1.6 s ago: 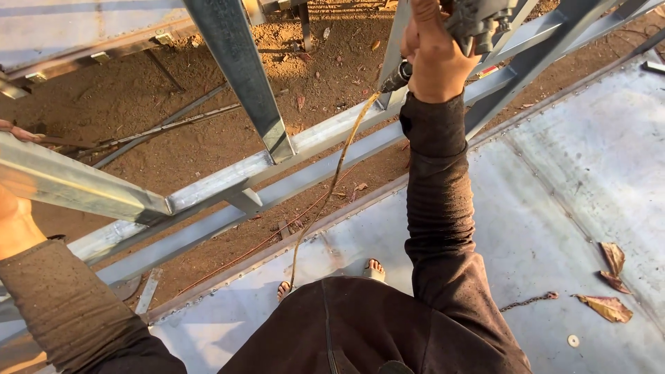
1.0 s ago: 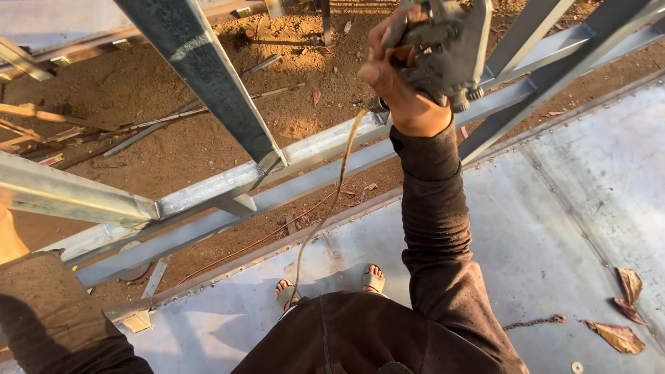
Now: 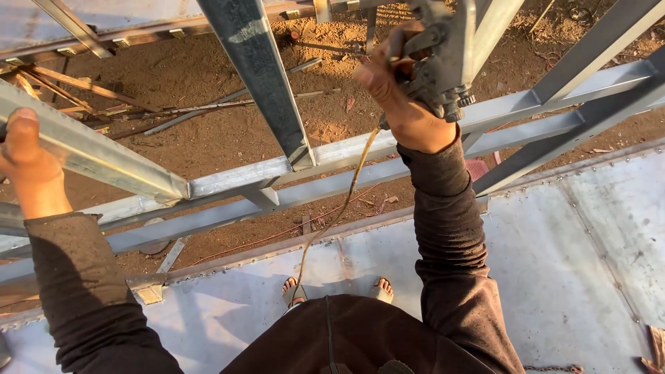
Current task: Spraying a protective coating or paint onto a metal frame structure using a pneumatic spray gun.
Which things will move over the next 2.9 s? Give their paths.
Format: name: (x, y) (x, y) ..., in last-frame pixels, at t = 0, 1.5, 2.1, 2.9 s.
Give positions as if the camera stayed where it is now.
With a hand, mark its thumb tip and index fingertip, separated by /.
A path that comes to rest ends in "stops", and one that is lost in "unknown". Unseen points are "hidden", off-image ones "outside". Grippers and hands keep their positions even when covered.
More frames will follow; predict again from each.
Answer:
gray pneumatic spray gun with hose: (441, 60) (415, 50) (383, 59) (443, 62)
left hand: (32, 116)/(55, 141) (42, 107)/outside (48, 104)/(3, 91) (47, 98)/outside
right hand: (359, 62)/(386, 43) (339, 41)/(362, 41) (307, 72)/(331, 62) (363, 40)/(374, 60)

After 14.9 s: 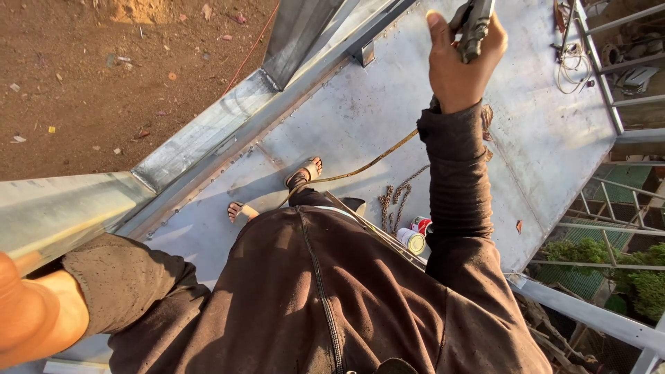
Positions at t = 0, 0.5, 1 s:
gray pneumatic spray gun with hose: (474, 27) outside outside
right hand: (431, 8)/(452, 37) outside outside

